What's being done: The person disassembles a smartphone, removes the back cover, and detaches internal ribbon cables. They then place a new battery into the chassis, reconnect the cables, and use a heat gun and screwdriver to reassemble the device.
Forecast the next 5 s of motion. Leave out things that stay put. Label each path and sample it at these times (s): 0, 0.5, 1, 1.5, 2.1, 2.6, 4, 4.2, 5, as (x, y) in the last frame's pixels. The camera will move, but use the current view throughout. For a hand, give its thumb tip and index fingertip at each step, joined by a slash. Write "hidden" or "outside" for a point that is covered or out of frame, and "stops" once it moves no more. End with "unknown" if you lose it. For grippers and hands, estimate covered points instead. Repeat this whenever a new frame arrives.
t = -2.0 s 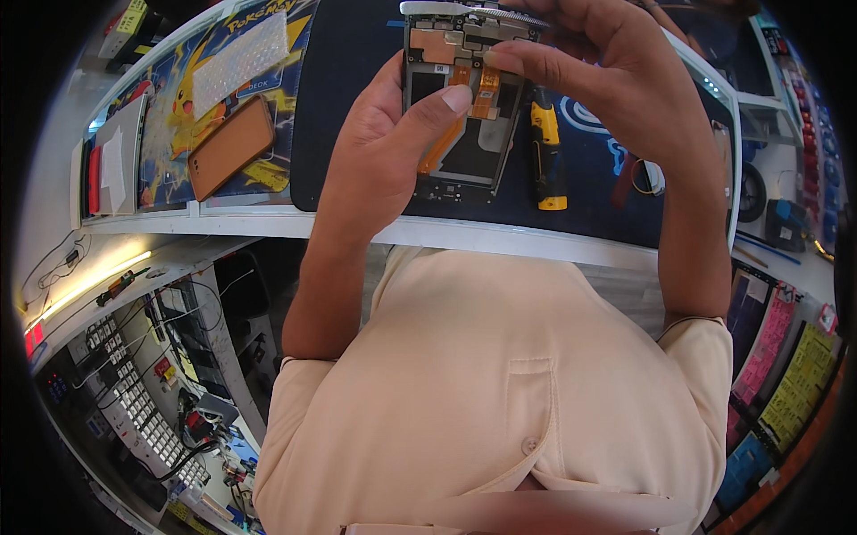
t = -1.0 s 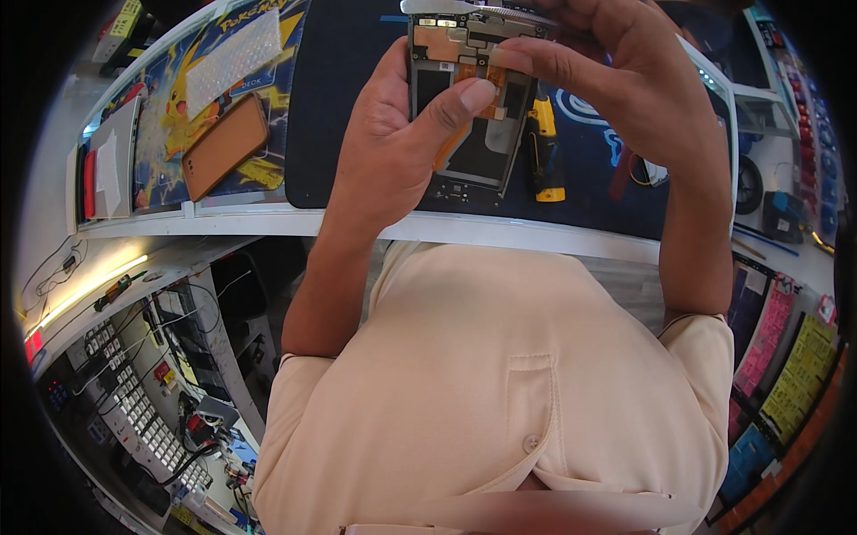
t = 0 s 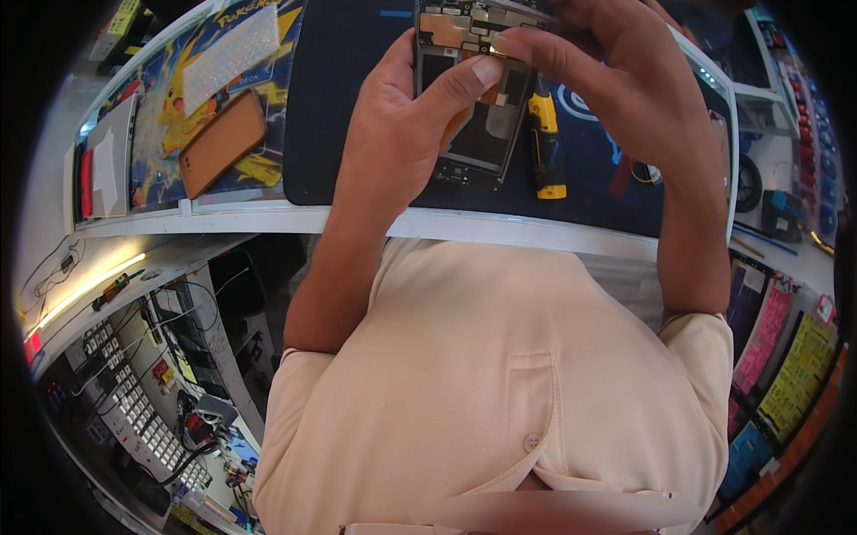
opened black smartphone: (475, 83) (472, 81) (466, 77) (462, 81) (459, 82) (417, 108) (273, 114) (306, 112) (356, 96)
thin metal pry tool: (525, 9) (533, 1) hidden hidden hidden (434, 57) (539, 51) stops
white phone battery with yellow edges: hidden hidden hidden hidden hidden hidden (454, 82) (391, 113) (370, 112)
left hand: (497, 69)/(478, 43) (503, 79)/(466, 46) (502, 74)/(466, 25) (479, 41)/(480, 15) (499, 89)/(464, 43) (406, 82)/(384, 45) (239, 116)/(262, 81) (246, 108)/(296, 67) (262, 90)/(321, 41)
right hand: (506, 42)/(508, 11) (502, 28)/(503, 5) (503, 29)/(504, 1) (502, 32)/(506, 1) (493, 31)/outside (462, 62)/(458, 20) (447, 74)/(452, 73) (415, 91)/(413, 67) (380, 97)/(380, 67)

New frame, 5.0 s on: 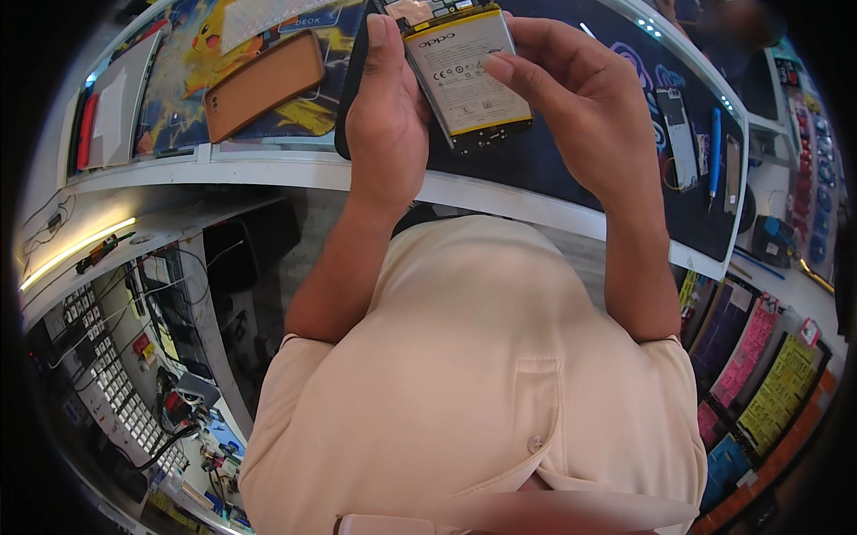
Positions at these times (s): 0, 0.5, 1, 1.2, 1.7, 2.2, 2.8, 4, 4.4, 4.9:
opened black smartphone: (455, 53) (457, 56) (448, 29) (449, 29) (444, 15) (448, 24) (461, 45) (461, 54) (505, 56) (522, 60)
white phone battery with yellow edges: (469, 72) (470, 72) (469, 62) (469, 61) (461, 55) (466, 65) (476, 85) (480, 92) (518, 95) (533, 102)
left hand: (362, 18)/outside (393, 10)/outside (469, 23)/outside (469, 18)/outside (461, 3)/outside outside (451, 12)/outside (474, 25)/(491, 8) (545, 50)/(547, 18) (563, 67)/(558, 30)
right hand: (491, 59)/(484, 33) (490, 64)/(484, 35) (504, 64)/(519, 46) (502, 68)/(520, 42) (497, 48)/(524, 28) (513, 61)/(493, 54) (516, 60)/(472, 47) (528, 117)/(484, 90) (574, 67)/(504, 67) (580, 59)/(513, 69)

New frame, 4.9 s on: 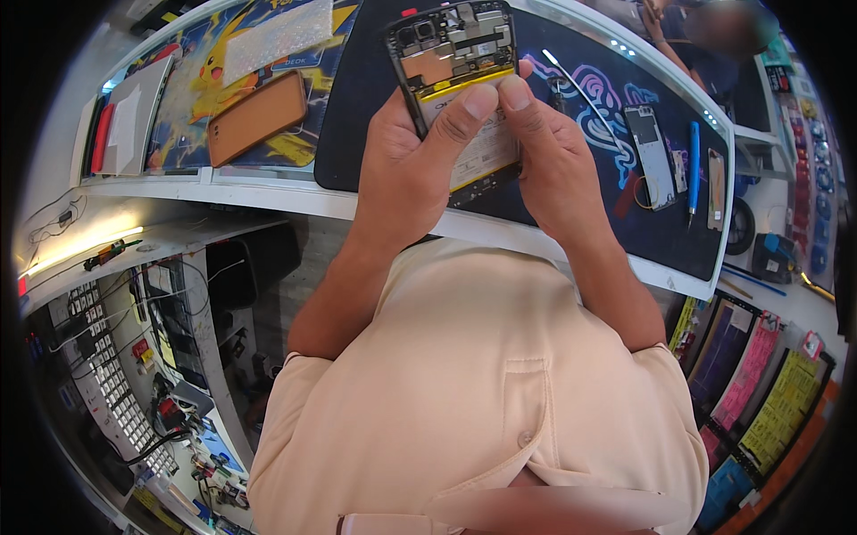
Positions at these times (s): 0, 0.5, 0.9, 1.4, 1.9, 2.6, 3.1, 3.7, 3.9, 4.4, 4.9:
opened black smartphone: (459, 94) (382, 117) (368, 124) (399, 105) (391, 94) (500, 35) (472, 82) (452, 105) (461, 107) (469, 111) (476, 114)
white phone battery with yellow edges: (471, 131) (401, 147) (391, 160) (418, 136) (412, 127) (504, 68) hidden hidden hidden hidden hidden
left hand: (487, 96)/(494, 60) (388, 109)/(408, 70) (375, 129)/(387, 89) (414, 111)/(427, 76) (401, 95)/(415, 52) (471, 61)/(439, 11) (456, 64)/(491, 45) (390, 69)/(472, 90) (402, 74)/(482, 95) (423, 73)/(495, 95) (440, 72)/(501, 89)
right hand: (512, 86)/(460, 102) (455, 95)/(456, 72) (436, 117)/(405, 73) (455, 104)/(428, 54) (484, 86)/(447, 44) (522, 94)/(516, 52) (537, 132)/(555, 78) (548, 101)/(513, 92) (540, 98)/(503, 95) (546, 96)/(516, 101) (554, 96)/(521, 100)

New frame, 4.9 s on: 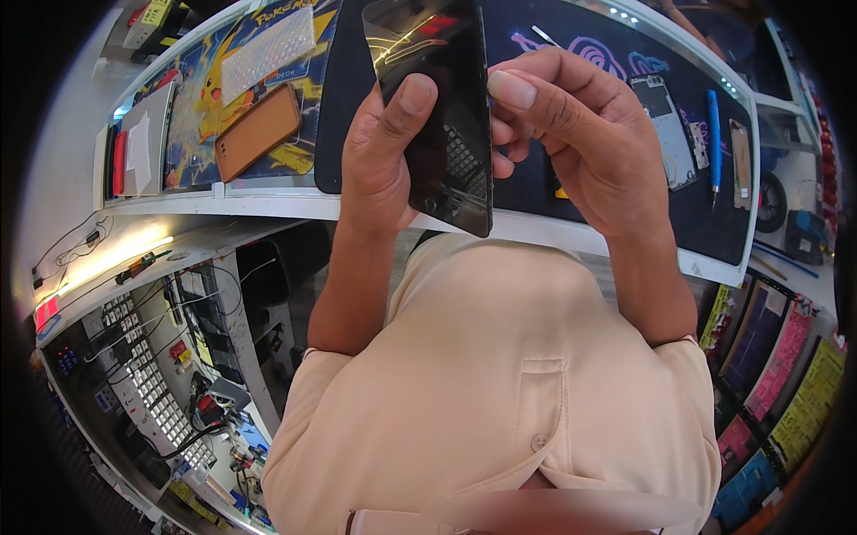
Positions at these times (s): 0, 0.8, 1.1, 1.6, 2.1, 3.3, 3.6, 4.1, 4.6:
opened black smartphone: (439, 110) (445, 99) (445, 96) (454, 94) (398, 123) (465, 110) (503, 104) (530, 103) (525, 104)
left hand: (391, 74)/(472, 77) (403, 63)/(478, 70) (416, 57)/(479, 67) (426, 79)/(470, 49) (360, 121)/(392, 88) (466, 70)/(499, 79) (512, 66)/(537, 80) (540, 70)/(558, 85) (504, 64)/(548, 97)
right hand: (516, 78)/(485, 87) (525, 70)/(492, 75) (521, 63)/(491, 73) (529, 49)/(508, 54) (439, 64)/(421, 77) (543, 95)/(517, 99) (580, 95)/(553, 96) (610, 102)/(577, 97) (598, 103)/(569, 103)

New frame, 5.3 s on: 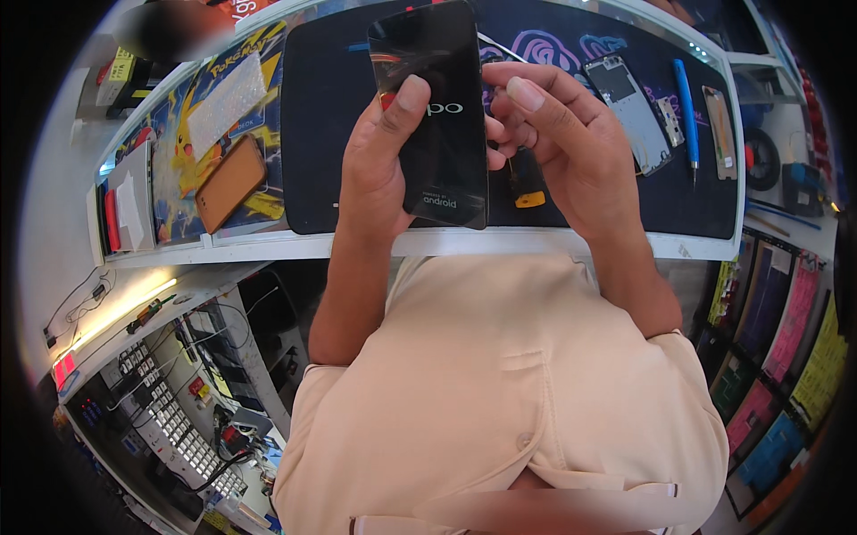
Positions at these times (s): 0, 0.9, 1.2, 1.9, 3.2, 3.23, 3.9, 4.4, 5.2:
opened black smartphone: (435, 112) (335, 135) (360, 136) (367, 130) (347, 158) (345, 161) (449, 146) (469, 142) (471, 149)
white phone battery with yellow edges: hidden hidden hidden hidden (343, 183) (342, 185) (440, 158) (458, 154) (453, 154)
yellow and black rotary tool: (522, 166) (522, 166) (522, 166) (522, 166) (522, 166) (522, 166) (426, 1) (382, 49) (382, 49)
blue screwdriver: (687, 115) (687, 115) (687, 115) (687, 115) (687, 115) (687, 115) (687, 115) (687, 115) (743, 177)
left hand: (391, 78)/(455, 80) (267, 139)/(338, 86) (338, 130)/(384, 96) (352, 127)/(381, 101) (332, 140)/(337, 113) (332, 142)/(338, 115) (456, 140)/(446, 99) (478, 180)/(489, 115) (649, 114)/(648, 89)
right hand: (525, 93)/(492, 89) (663, 109)/(648, 101) (531, 154)/(524, 147) (591, 125)/(584, 119) (507, 170)/(535, 115) (503, 177)/(532, 116) (467, 23)/outside (535, 40)/(529, 13) (744, 193)/(723, 169)

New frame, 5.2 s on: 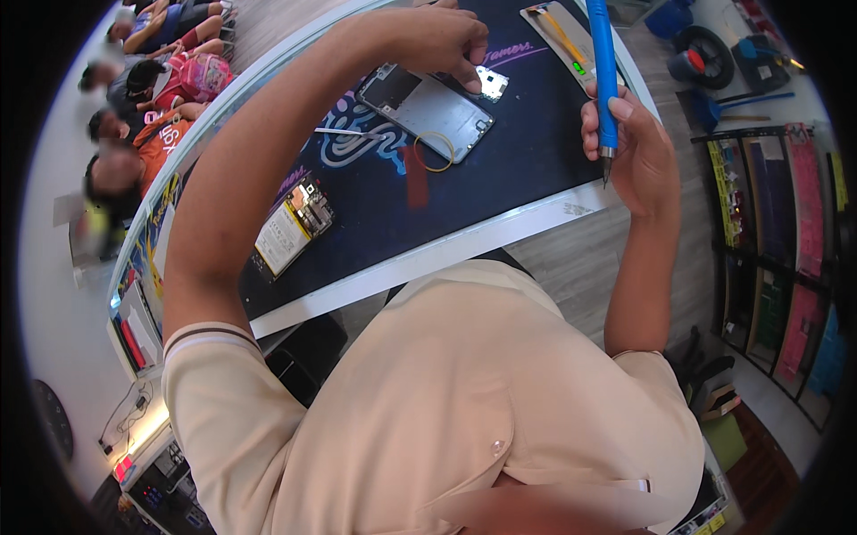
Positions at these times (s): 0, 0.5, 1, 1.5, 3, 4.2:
blue screwdriver: (605, 78) (504, 22) (320, 141) (327, 140) (339, 145) (348, 176)
small metal shield plate: (489, 83) (396, 54) (316, 204) (295, 223) (323, 203) (325, 203)
left hand: (473, 84)/(467, 56) (399, 73)/(403, 67) (324, 254)/(275, 207) (319, 254)/(270, 204) (337, 237)/(297, 198) (334, 246)/(312, 200)
right hand: (618, 96)/(586, 84) (463, 81)/(457, 77) (308, 190)/(332, 180) (310, 196)/(311, 173) (327, 194)/(350, 185) (354, 207)/(357, 189)

